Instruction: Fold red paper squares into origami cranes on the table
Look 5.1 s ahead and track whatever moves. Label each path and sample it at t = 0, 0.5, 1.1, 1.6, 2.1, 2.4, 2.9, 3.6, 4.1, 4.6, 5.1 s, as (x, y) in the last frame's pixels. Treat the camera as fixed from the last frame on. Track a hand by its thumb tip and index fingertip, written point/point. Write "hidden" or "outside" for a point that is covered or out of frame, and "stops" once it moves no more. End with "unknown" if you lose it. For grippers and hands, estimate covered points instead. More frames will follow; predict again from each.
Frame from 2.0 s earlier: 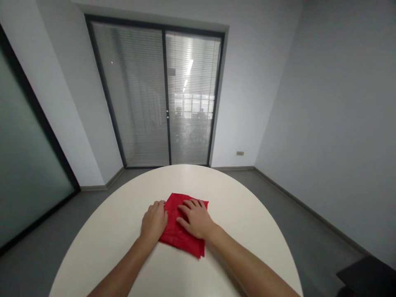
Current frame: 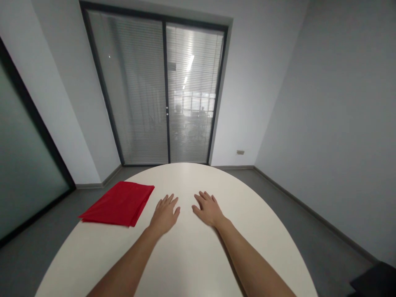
red paper square: hidden hidden hidden (127, 201) (166, 201) (186, 216) (188, 219) (194, 217) stops
left hand: (178, 208)/(178, 199) (178, 208)/(178, 199) (150, 197)/(146, 188) (145, 194)/(144, 195) (185, 203)/(185, 203) (196, 213)/(199, 212) (187, 215)/(187, 202) (190, 213)/(190, 202) (185, 213)/(185, 202) (182, 214)/(187, 203) (183, 222)/(190, 213)

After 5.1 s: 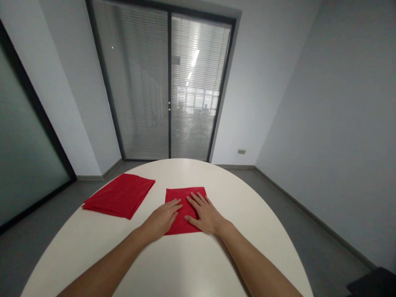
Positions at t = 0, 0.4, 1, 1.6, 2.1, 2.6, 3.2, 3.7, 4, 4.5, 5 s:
red paper square: (187, 210) (187, 208) (187, 207) (185, 204) (186, 202) (186, 201) (185, 200) (185, 200) (183, 202) (186, 205) (187, 208)
left hand: (177, 214)/(184, 206) (182, 233)/(186, 208) (181, 228)/(183, 210) (174, 224)/(179, 212) (167, 217)/(178, 212) (170, 212)/(175, 209) (168, 202)/(169, 205) (167, 202)/(163, 186) (165, 203)/(163, 189) (178, 209)/(179, 195) (180, 216)/(184, 203)
right hand: (186, 219)/(188, 198) (191, 226)/(192, 201) (191, 224)/(188, 208) (192, 217)/(188, 207) (195, 214)/(189, 212) (203, 217)/(193, 208) (204, 200)/(202, 206) (202, 195)/(201, 201) (201, 197)/(200, 200) (201, 198)/(200, 197) (180, 216)/(180, 201)

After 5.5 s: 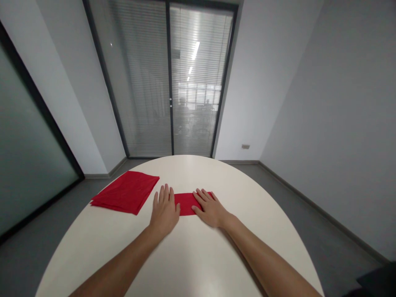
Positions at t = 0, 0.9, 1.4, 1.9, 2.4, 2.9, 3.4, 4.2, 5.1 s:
left hand: (179, 203)/(174, 189) (179, 204)/(177, 189) (185, 208)/(186, 201) (185, 211)/(189, 207) (186, 217)/(189, 205) (185, 214)/(188, 212) (182, 205)/(182, 208) (181, 210)/(190, 202) (184, 212)/(191, 207)
right hand: (192, 206)/(194, 192) (198, 207)/(202, 191) (194, 213)/(197, 197) (198, 231)/(193, 208) (199, 224)/(194, 208) (198, 209)/(198, 211) (199, 209)/(197, 206) (196, 204)/(194, 187) (193, 210)/(190, 195)

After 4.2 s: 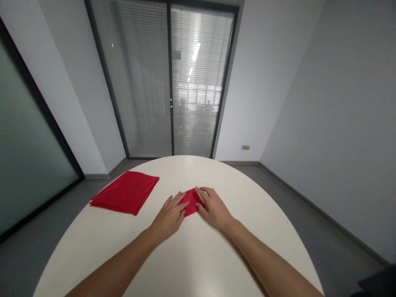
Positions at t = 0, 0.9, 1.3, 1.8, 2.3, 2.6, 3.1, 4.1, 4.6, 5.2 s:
red paper square: (191, 202) (190, 204) (193, 206) (190, 206) (190, 210) (190, 213) (191, 212) (194, 214) (198, 218) (201, 220)
left hand: (182, 211)/(190, 203) (185, 213)/(192, 208) (186, 216)/(191, 211) (188, 216)/(189, 213) (186, 216)/(188, 210) (181, 210)/(185, 205) (180, 206)/(184, 198) (181, 199)/(180, 192) (180, 197)/(179, 192) (177, 201)/(181, 199)
right hand: (197, 205)/(195, 188) (194, 211)/(191, 196) (194, 219)/(196, 195) (196, 217)/(190, 210) (198, 209)/(195, 211) (200, 205)/(197, 207) (201, 206)/(196, 199) (200, 199)/(199, 201) (198, 202)/(198, 197) (204, 205)/(197, 205)

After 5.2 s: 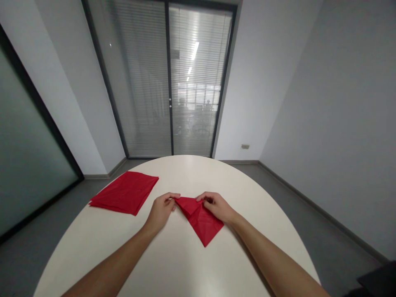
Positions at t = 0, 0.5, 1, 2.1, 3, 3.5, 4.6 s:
red paper square: (200, 218) (201, 219) (202, 223) (199, 213) (200, 220) (194, 195) (195, 205)
left hand: (177, 199)/(180, 197) (181, 197)/(180, 195) (181, 194)/(180, 195) (185, 208)/(181, 197) (188, 208)/(191, 199) (181, 200)/(185, 202) (184, 208)/(185, 193)
right hand: (204, 203)/(197, 203) (199, 202)/(196, 198) (197, 203)/(196, 206) (197, 211)/(192, 199) (200, 205)/(192, 196) (206, 198)/(200, 197) (189, 223)/(186, 201)

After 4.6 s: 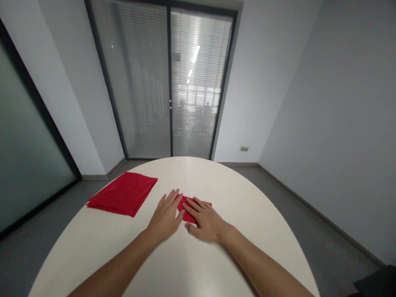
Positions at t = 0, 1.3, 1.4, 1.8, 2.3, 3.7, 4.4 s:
red paper square: (192, 209) (187, 208) (187, 208) (187, 206) (184, 204) (183, 202) (182, 207)
left hand: (181, 211)/(182, 196) (178, 212)/(180, 201) (177, 212)/(182, 206) (181, 218)/(181, 214) (179, 214)/(179, 215) (178, 214)/(185, 211) (177, 210)/(182, 202)
right hand: (185, 226)/(183, 204) (192, 231)/(188, 205) (192, 231)/(188, 207) (199, 218)/(195, 216) (197, 216)/(196, 213) (181, 222)/(185, 202) (180, 233)/(178, 210)

